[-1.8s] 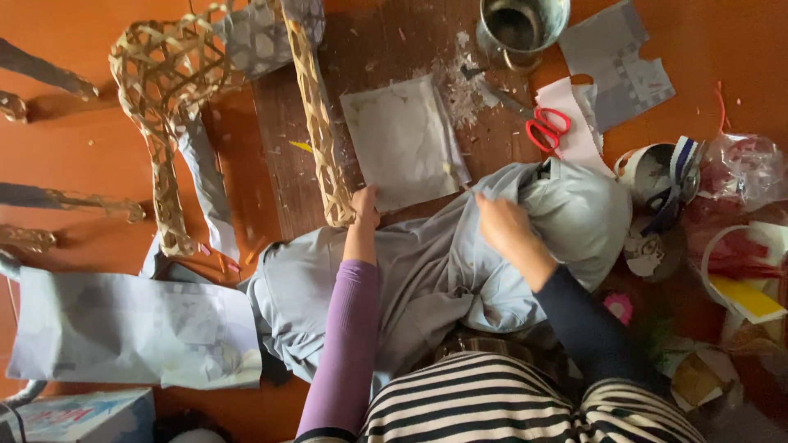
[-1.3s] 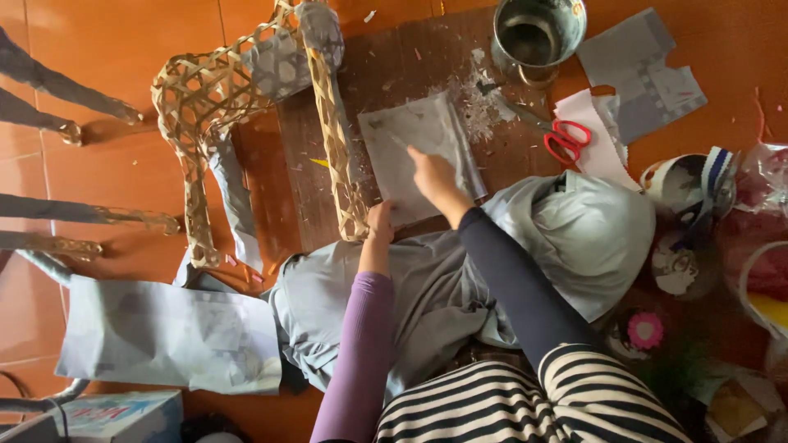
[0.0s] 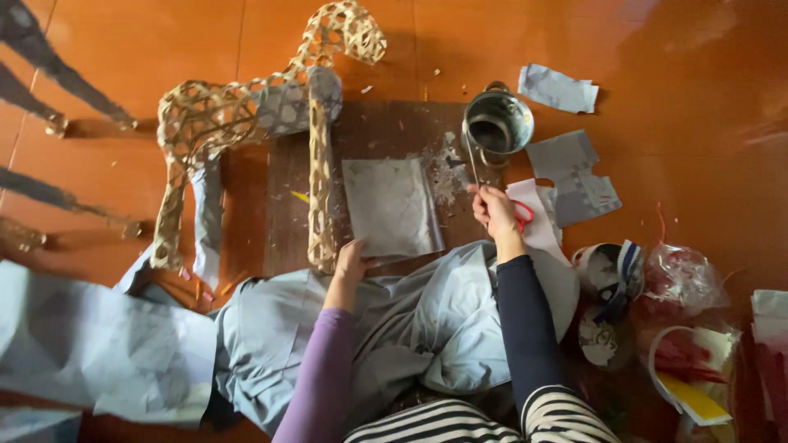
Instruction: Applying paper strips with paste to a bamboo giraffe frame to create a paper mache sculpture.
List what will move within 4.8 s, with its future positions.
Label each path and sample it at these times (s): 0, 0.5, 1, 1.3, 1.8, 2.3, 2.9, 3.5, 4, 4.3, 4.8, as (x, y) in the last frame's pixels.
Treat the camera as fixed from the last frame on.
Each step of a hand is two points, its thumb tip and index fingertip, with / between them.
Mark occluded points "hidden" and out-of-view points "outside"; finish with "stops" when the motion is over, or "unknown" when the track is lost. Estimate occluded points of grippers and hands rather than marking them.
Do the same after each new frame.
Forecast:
woven bamboo giraffe frame: (250, 113) (250, 113) (250, 113) (250, 113) (250, 113) (234, 123) (242, 157) (268, 166) (264, 169) stops
thin paste brush: (472, 161) (399, 253) (355, 176) (463, 143) (492, 158) stops
gray square paper sheet: (389, 207) (389, 207) (389, 207) (389, 207) (375, 215) (395, 337) (358, 238) (370, 227) (327, 205) (329, 211) (320, 211)
left hand: (361, 238)/(370, 234) (367, 242)/(374, 239) (363, 249)/(369, 248) (355, 250)/(362, 250) (361, 230)/(366, 240) (333, 228)/(331, 222) (345, 265)/(338, 234) (334, 230)/(351, 228) (291, 194)/(285, 201) (292, 207)/(289, 217) (295, 210)/(293, 220)
right hand: (478, 187)/(467, 190) (426, 265)/(414, 252) (380, 205)/(371, 186) (460, 153)/(456, 148) (390, 244)/(382, 237) (444, 332)/(422, 331) (338, 199)/(334, 197) (344, 159)/(344, 166) (335, 138)/(344, 147) (326, 134)/(341, 142) (315, 183)/(325, 149)

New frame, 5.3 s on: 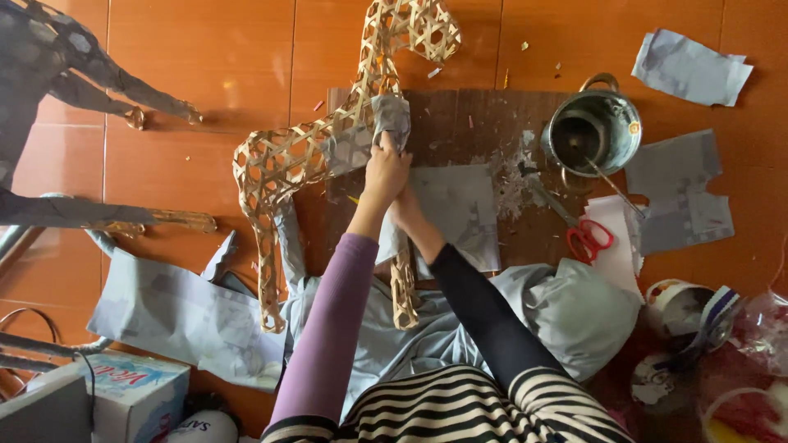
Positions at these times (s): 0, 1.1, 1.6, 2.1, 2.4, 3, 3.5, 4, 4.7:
woven bamboo giraffe frame: (320, 150) (292, 154) (288, 112) (291, 97) (308, 109) (301, 130) (306, 79) (316, 87) (316, 87)
thin paste brush: (611, 185) (611, 185) (611, 185) (611, 185) (611, 185) (611, 185) (611, 185) (611, 185) (562, 174)
gray square paper sheet: (392, 203) (388, 194) (362, 154) (373, 115) (381, 133) (376, 172) (392, 73) (412, 98) (412, 98)
left hand: (406, 156)/(390, 129) (378, 163)/(349, 131) (376, 205)/(386, 208) (385, 150)/(363, 124) (399, 135)/(392, 134) (238, 283)/(225, 279) (293, 223)/(296, 209) (359, 254)/(364, 243) (383, 255)/(369, 244)
right hand: (377, 187)/(395, 156) (399, 211)/(396, 201) (349, 198)/(349, 192) (390, 209)/(384, 213) (393, 218)/(384, 246) (405, 270)/(394, 264) (471, 198)/(496, 165) (395, 266)/(397, 266) (504, 168)/(510, 160)

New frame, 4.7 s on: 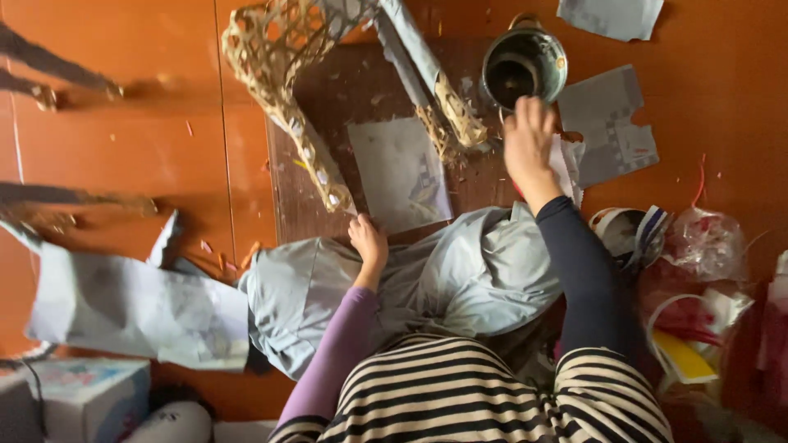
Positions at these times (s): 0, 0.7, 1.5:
thin paste brush: (548, 113) (524, 116) (456, 216)
right hand: (505, 123)/(510, 114) (534, 134)/(529, 136) (477, 226)/(472, 206)

